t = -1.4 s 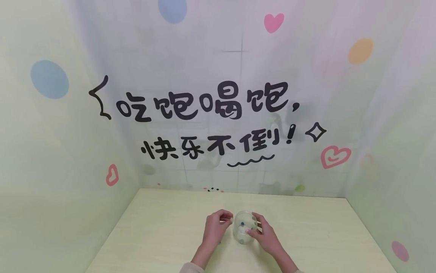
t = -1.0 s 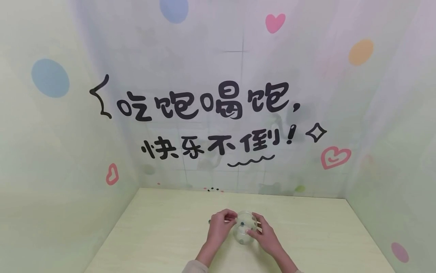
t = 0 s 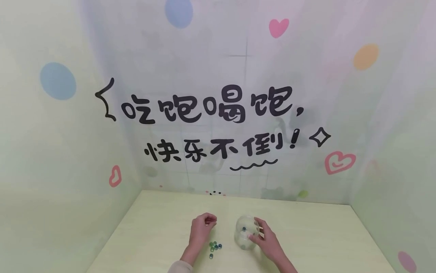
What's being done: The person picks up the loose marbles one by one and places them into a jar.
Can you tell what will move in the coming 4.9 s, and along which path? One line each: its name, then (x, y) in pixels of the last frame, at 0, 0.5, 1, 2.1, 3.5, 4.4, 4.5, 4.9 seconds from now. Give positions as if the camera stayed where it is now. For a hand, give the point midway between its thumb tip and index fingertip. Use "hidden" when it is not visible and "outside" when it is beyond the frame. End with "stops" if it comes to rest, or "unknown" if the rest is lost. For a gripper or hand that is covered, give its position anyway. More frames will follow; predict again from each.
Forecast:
dark green glass marble: (211, 225) (211, 225) (211, 225) (212, 226) (221, 223) (235, 227) (237, 228) (240, 227)
left hand: (210, 220) (204, 223) (206, 224) (206, 225) (216, 221) (229, 225) (231, 226) (234, 226)

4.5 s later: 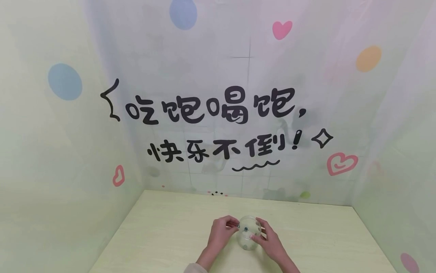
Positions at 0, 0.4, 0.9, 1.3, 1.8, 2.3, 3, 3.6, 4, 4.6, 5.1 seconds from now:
green glass marble: (213, 244) (213, 244) (213, 244) (213, 244) (213, 244) (213, 244) (213, 244) (214, 242) (217, 235) (227, 226) (243, 224)
left hand: (233, 226) (236, 226) (238, 224) (221, 222) (208, 233) (207, 240) (208, 242) (209, 242) (212, 234) (222, 226) (237, 225)

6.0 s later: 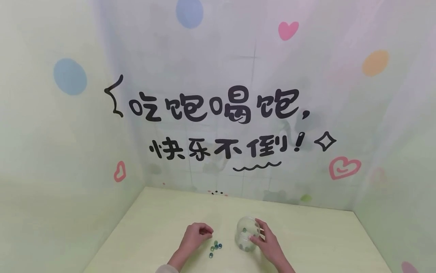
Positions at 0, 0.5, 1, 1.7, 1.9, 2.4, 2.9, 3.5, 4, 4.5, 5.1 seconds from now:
teal glass marble: (211, 255) (211, 255) (211, 254) (218, 239) (223, 235) (231, 230) (240, 228) hidden hidden hidden hidden
left hand: (207, 234) (204, 251) (206, 254) (213, 239) (218, 235) (227, 230) (234, 228) (234, 225) (215, 223) (205, 239) (206, 246)

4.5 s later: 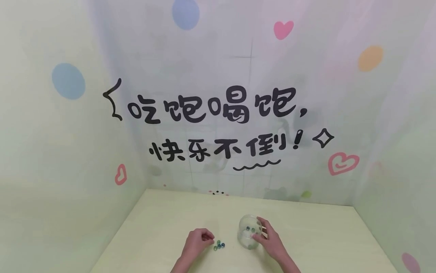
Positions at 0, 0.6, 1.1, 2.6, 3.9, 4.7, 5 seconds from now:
green glass marble: (215, 248) (215, 248) (215, 246) (219, 236) (238, 225) hidden hidden
left hand: (208, 239) (209, 246) (209, 248) (214, 236) (232, 227) (228, 224) (220, 227)

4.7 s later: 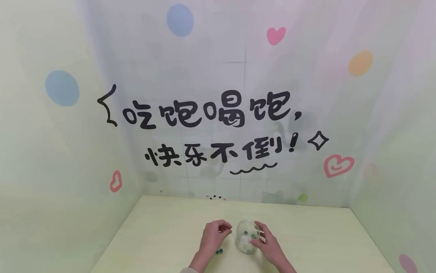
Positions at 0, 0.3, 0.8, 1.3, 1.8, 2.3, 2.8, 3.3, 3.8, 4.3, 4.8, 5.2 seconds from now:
light green glass marble: (217, 247) (217, 247) (217, 247) (217, 247) (217, 247) (217, 247) (216, 245) (216, 243) (217, 239) (221, 231) (225, 228) (230, 228)
left hand: (225, 229) (217, 233) (209, 241) (211, 244) (211, 246) (211, 245) (211, 244) (211, 242) (212, 238) (216, 231) (220, 227) (224, 227)

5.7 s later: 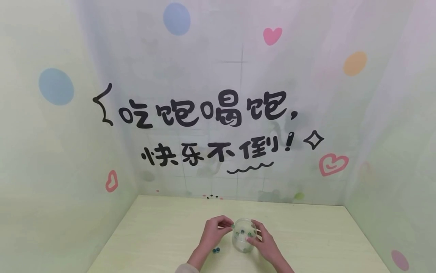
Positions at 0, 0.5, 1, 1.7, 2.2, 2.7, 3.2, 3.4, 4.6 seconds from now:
left hand: (227, 226) (230, 226) (232, 228) (221, 229) (214, 237) (209, 243) stops

